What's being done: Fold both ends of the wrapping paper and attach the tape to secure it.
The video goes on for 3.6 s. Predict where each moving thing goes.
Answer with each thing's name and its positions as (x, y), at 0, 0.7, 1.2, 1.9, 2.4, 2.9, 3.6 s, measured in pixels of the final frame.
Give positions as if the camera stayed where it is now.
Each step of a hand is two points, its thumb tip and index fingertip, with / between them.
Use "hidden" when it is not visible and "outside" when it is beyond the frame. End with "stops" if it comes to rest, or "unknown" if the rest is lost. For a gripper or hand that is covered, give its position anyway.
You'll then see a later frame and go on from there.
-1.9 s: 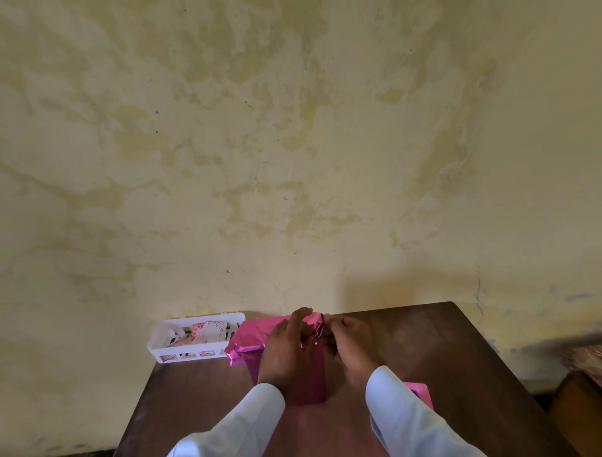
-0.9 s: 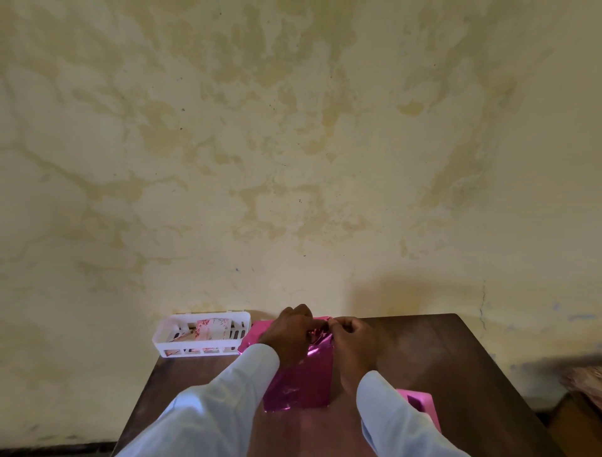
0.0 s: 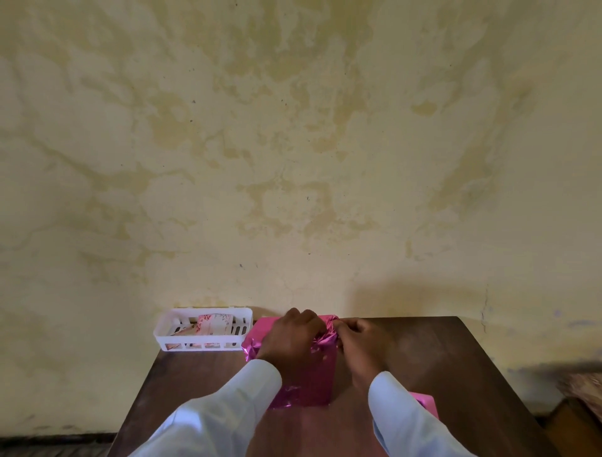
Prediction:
box wrapped in shiny pink paper: (301, 367) (305, 364) (300, 365) (297, 366) (310, 382) (314, 388) (314, 393)
left hand: (324, 340)/(323, 325) (324, 349)/(328, 343) (315, 335)/(329, 327) (302, 319)/(316, 319) (319, 324)/(327, 314) (317, 322)/(327, 324) (313, 340)/(319, 338)
right hand: (337, 323)/(333, 324) (335, 321)/(335, 322) (333, 321)/(328, 321) (320, 320)/(314, 340) (336, 333)/(323, 332) (333, 342)/(328, 327) (421, 388)/(419, 403)

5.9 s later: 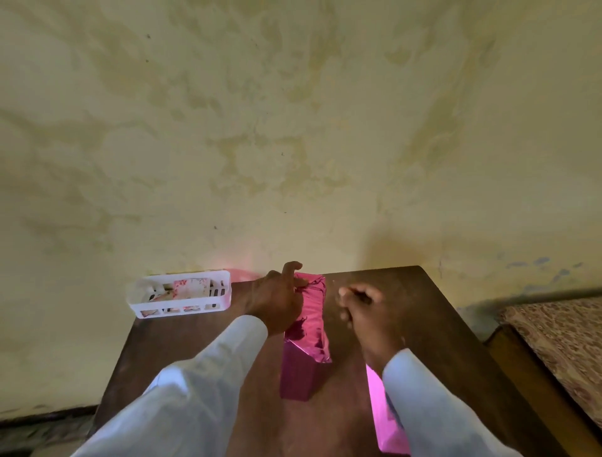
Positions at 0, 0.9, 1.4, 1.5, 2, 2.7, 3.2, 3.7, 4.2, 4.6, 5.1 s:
box wrapped in shiny pink paper: (305, 337) (303, 336) (303, 337) (303, 337) (303, 338) (299, 337) (300, 338) (300, 338) (293, 337) (288, 316) (290, 317)
piece of clear tape: (340, 298) hidden hidden hidden hidden (315, 284) hidden hidden hidden hidden hidden
left hand: (294, 290)/(300, 261) (290, 295)/(292, 272) (289, 297)/(292, 273) (289, 296)/(292, 272) (289, 297)/(292, 272) (283, 299)/(292, 273) (282, 301)/(292, 272) (283, 299)/(294, 274) (273, 306)/(273, 299) (270, 325)/(259, 287) (248, 296)/(257, 275)
right hand: (339, 295)/(335, 298) (315, 276)/(318, 279) (307, 278)/(316, 279) (307, 279)/(316, 279) (309, 279)/(320, 276) (324, 284)/(327, 285) (319, 285)/(304, 276) (328, 282)/(320, 284) (300, 289)/(306, 264) (304, 284)/(317, 265) (300, 310)/(293, 274)

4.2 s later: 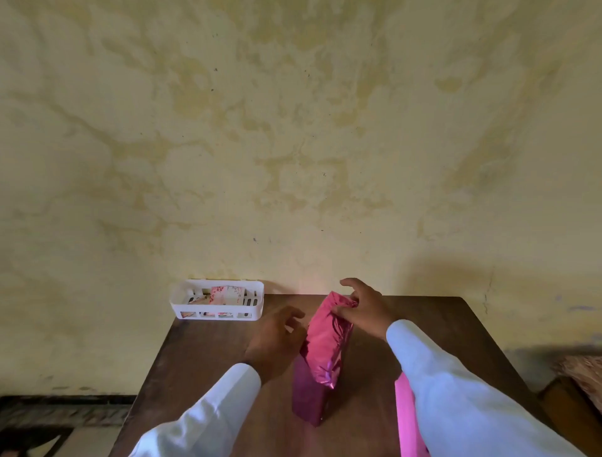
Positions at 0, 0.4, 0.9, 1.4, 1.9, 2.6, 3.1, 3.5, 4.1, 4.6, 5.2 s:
box wrapped in shiny pink paper: (322, 358) (319, 336) (320, 337) (326, 351) (324, 354) (324, 355) (324, 351) (323, 352) stops
left hand: (304, 323)/(305, 316) (300, 342)/(293, 303) (281, 310)/(291, 291) (280, 311)/(292, 298) (287, 308)/(298, 303) (284, 306)/(286, 309) (275, 306)/(273, 305) (290, 296)/(293, 308) (283, 311)/(286, 309) (292, 300)/(293, 302) (274, 303)/(294, 306)
right hand: (332, 309)/(340, 284) (337, 304)/(351, 286) (331, 331)/(327, 293) (340, 336)/(328, 303) (294, 329)/(300, 302) (291, 317)/(303, 315) (298, 323)/(303, 325) (296, 322)/(303, 332) (310, 316)/(300, 320) (306, 310)/(294, 309) (287, 325)/(303, 325)

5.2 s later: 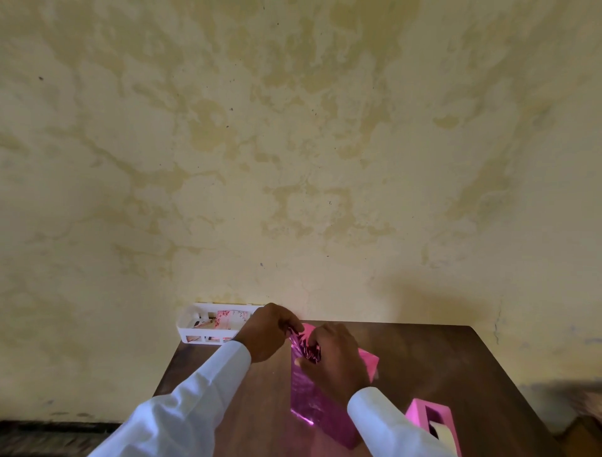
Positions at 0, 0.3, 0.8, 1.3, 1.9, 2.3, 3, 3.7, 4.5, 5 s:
left hand: (280, 329)/(299, 332) (284, 329)/(303, 331) (287, 343)/(288, 341) (280, 345)/(285, 345) (298, 327)/(296, 333) (292, 330)/(287, 322) (297, 324)/(301, 314) (302, 331)/(301, 318) (300, 340)/(302, 323) (302, 337)/(305, 319)
right hand: (293, 352)/(308, 352) (298, 337)/(306, 349) (298, 344)/(303, 349) (304, 351)/(303, 351) (303, 351)/(291, 348) (313, 353)/(302, 343) (313, 348)/(303, 340) (315, 330)/(310, 331) (315, 336)/(306, 312) (316, 330)/(312, 333)

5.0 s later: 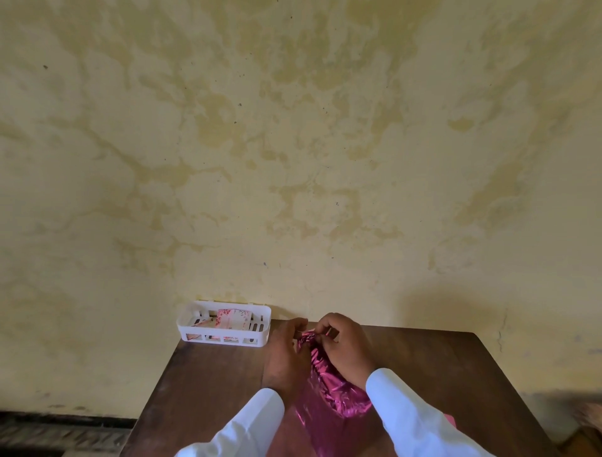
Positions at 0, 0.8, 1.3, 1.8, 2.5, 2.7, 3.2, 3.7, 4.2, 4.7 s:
left hand: (306, 341)/(309, 322) (294, 328)/(298, 313) (302, 324)/(315, 311) (303, 324)/(314, 321) (294, 327)/(309, 311) (308, 330)/(303, 319) (312, 329)/(303, 311) (304, 334)/(308, 315) (307, 326)/(306, 314) (310, 316)/(317, 304)
right hand: (320, 334)/(316, 337) (322, 327)/(314, 310) (321, 330)/(319, 311) (326, 332)/(321, 317) (324, 321)/(315, 321) (327, 319)/(318, 322) (325, 320)/(314, 323) (319, 325)/(312, 321) (324, 320)/(311, 312) (321, 316)/(312, 313)

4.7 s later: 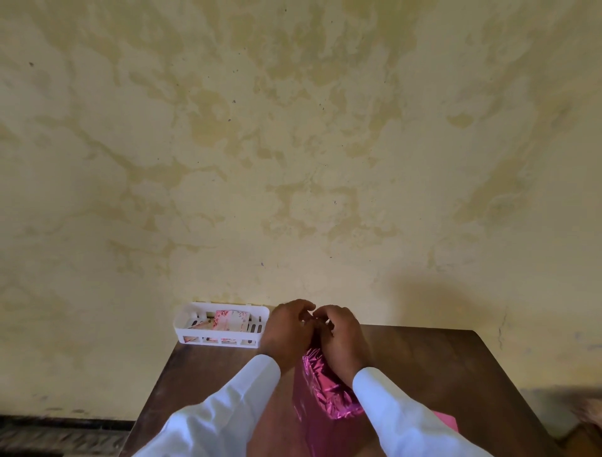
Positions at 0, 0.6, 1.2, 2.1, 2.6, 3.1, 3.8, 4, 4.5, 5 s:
left hand: (309, 318)/(316, 305) (301, 318)/(310, 306) (293, 312)/(304, 307) (295, 321)/(304, 324) (302, 336)/(312, 318) (292, 343)/(299, 308) (288, 331)/(300, 332) (281, 327)/(292, 331) (290, 332)/(299, 336) (298, 340)/(308, 335)
right hand: (320, 318)/(311, 315) (307, 350)/(302, 343) (303, 358)/(298, 336) (297, 356)/(294, 345) (318, 342)/(314, 335) (319, 344)/(306, 334) (314, 344)/(302, 339) (313, 345)/(304, 338) (306, 344)/(303, 342) (301, 343)/(303, 338)

